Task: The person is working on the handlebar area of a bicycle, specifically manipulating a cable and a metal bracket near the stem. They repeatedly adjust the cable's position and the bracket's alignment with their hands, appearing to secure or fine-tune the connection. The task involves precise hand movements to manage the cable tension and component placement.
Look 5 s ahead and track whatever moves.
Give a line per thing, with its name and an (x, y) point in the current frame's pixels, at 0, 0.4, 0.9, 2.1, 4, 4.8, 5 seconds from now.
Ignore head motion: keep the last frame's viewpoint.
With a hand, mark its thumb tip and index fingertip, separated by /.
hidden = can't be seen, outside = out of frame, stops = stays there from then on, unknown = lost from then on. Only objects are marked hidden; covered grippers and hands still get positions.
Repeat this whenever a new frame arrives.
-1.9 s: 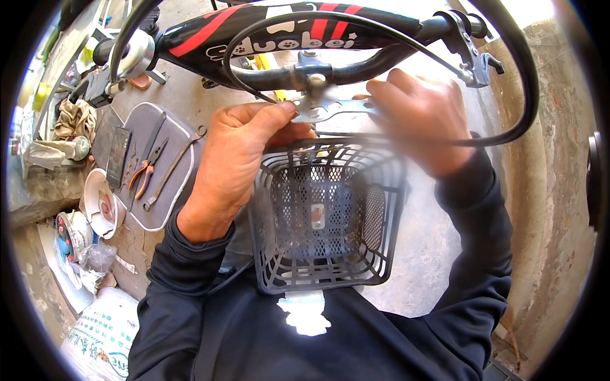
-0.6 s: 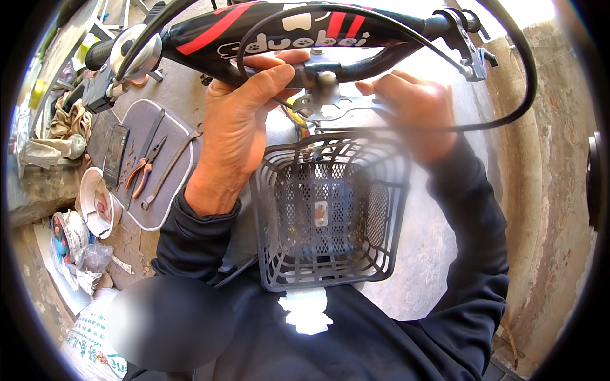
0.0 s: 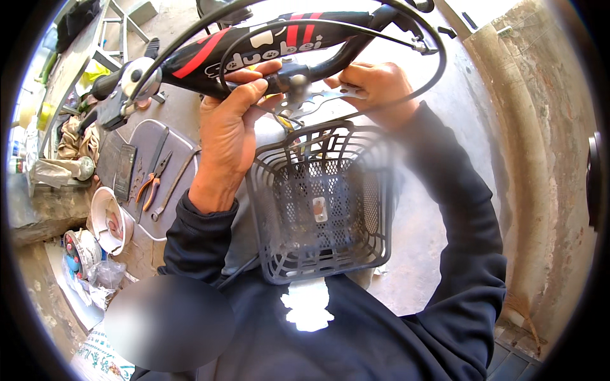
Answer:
left hand: (257, 83)/(259, 72) (260, 81)/(260, 72) (259, 80)/(261, 71) (261, 77)/(266, 73) (242, 116)/(244, 105) (258, 112)/(265, 101) (268, 129)/(267, 112)
right hand: (332, 86)/(348, 86) (345, 99)/(342, 85) (351, 101)/(349, 90) (358, 95)/(354, 82) (351, 95)/(349, 82) (356, 94)/(355, 85) (357, 92)/(354, 84)

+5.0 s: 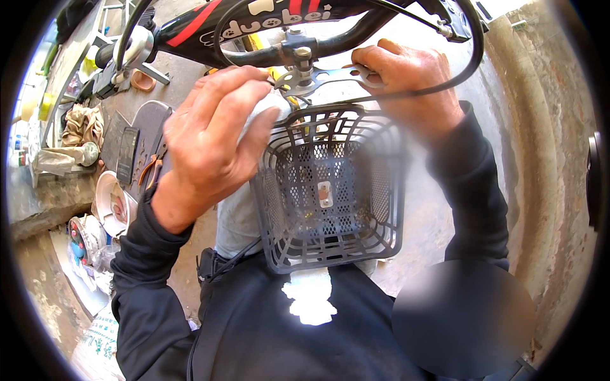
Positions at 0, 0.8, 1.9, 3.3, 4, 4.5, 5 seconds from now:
flat silver multi-hole wrench: (334, 75) (341, 75) (345, 70) (345, 71) (346, 77) stops
left hand: (267, 105)/(265, 86) (215, 89)/(198, 68) (202, 10)/(245, 15) (189, 20)/(239, 22) (189, 21)/(238, 30) (187, 19)/(238, 21) (193, 17)/(243, 15)
right hand: (366, 69)/(364, 59) (370, 74)/(373, 65) (382, 76)/(384, 68) (377, 70)/(373, 57) (375, 75)/(368, 64) (372, 74)/(369, 63) (381, 75)/(379, 67)

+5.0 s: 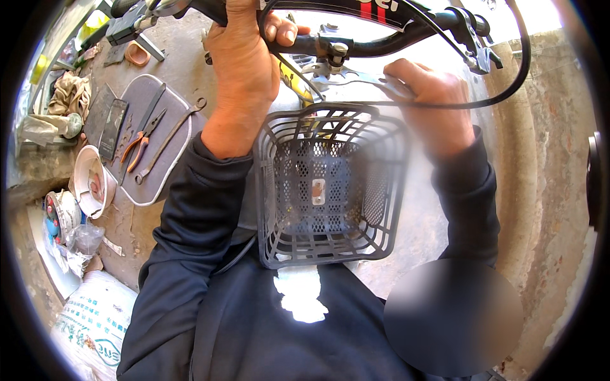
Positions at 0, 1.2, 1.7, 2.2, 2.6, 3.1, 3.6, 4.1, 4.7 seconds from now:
flat silver multi-hole wrench: (362, 78) (362, 79) (392, 100) (453, 157) (406, 173) (395, 165) (401, 81) (380, 74) (383, 77)
left hand: outside outside (284, 77)/(279, 82) (347, 134)/(352, 110) (363, 134)/(366, 126) (367, 148)/(375, 130) (274, 103)/(278, 84) (278, 106)/(282, 91) (282, 110)/(286, 94)
right hand: (392, 81)/(392, 73) (385, 81)/(385, 76) (415, 109)/(416, 98) (455, 153)/(457, 136) (425, 177)/(435, 155) (406, 182)/(402, 165) (411, 85)/(409, 72) (390, 75)/(386, 61) (401, 78)/(400, 65)

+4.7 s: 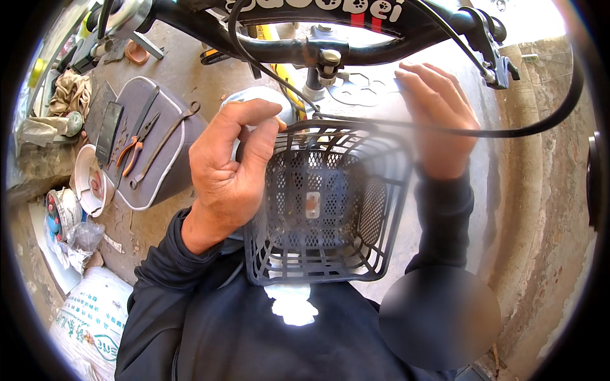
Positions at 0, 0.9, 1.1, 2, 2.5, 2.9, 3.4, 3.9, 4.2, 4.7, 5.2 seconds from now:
flat silver multi-hole wrench: (386, 87) (375, 83) (375, 82) (370, 82) (380, 91) (379, 99) (431, 92) (438, 95) (423, 89) (387, 110) (378, 87)
right hand: (407, 88)/(406, 73) (391, 81)/(389, 66) (383, 74)/(382, 61) (378, 71)/(372, 59) (402, 86)/(391, 67) (403, 111)/(388, 83) (422, 105)/(425, 95) (423, 96)/(430, 86) (417, 94)/(421, 81) (405, 116)/(399, 93) (391, 96)/(390, 75)

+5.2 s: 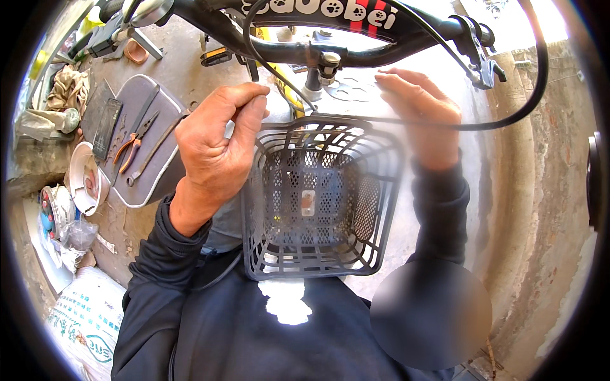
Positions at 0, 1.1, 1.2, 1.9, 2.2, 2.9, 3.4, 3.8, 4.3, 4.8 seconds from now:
flat silver multi-hole wrench: (372, 90) (369, 87) (369, 87) (369, 91) (367, 95) (370, 96) (422, 112) (398, 178) (321, 125) (328, 106)
left hand: (261, 103)/(262, 92) (272, 109)/(273, 99) (272, 109)/(273, 99) (273, 106)/(274, 95) (244, 57)/(242, 37) outside outside (247, 107)/(256, 87) (251, 150)/(261, 146) (264, 143)/(286, 154)
right hand: (385, 98)/(384, 79) (381, 98)/(380, 79) (381, 99)/(381, 79) (384, 105)/(385, 84) (375, 107)/(382, 89) (382, 106)/(379, 90) (434, 114)/(433, 108) (415, 193)/(409, 179) (408, 132)/(391, 87) (415, 100)/(400, 94)

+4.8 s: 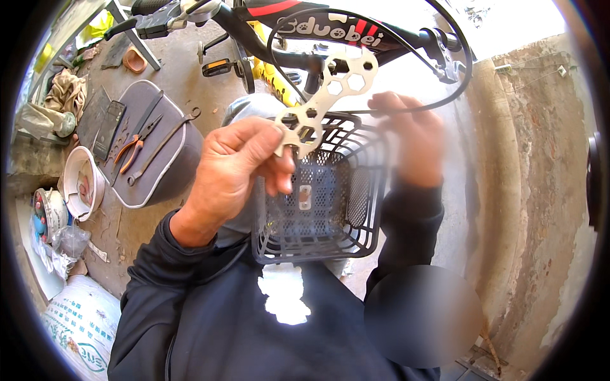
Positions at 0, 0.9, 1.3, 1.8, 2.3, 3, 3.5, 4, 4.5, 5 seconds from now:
flat silver multi-hole wrench: (324, 100) (357, 57) (347, 83) (343, 92) (343, 90) (335, 87) (334, 83) (336, 85) stops
left hand: (272, 129)/(289, 141) (323, 114)/(330, 111) (276, 85)/(279, 79) (296, 95)/(296, 90) (297, 95)/(292, 88) (289, 97)/(292, 87) (282, 94)/(289, 83) (286, 92)/(290, 82) (289, 91)/(297, 80) (292, 91)/(299, 79)
right hand: (393, 96)/(381, 93) (360, 82)/(348, 79) (368, 96)/(363, 83) (364, 96)/(363, 85) (369, 93)/(372, 82) (366, 91)/(373, 81) (363, 90)/(371, 80) (368, 92)/(377, 82) (373, 97)/(382, 85) (375, 98)/(383, 86)

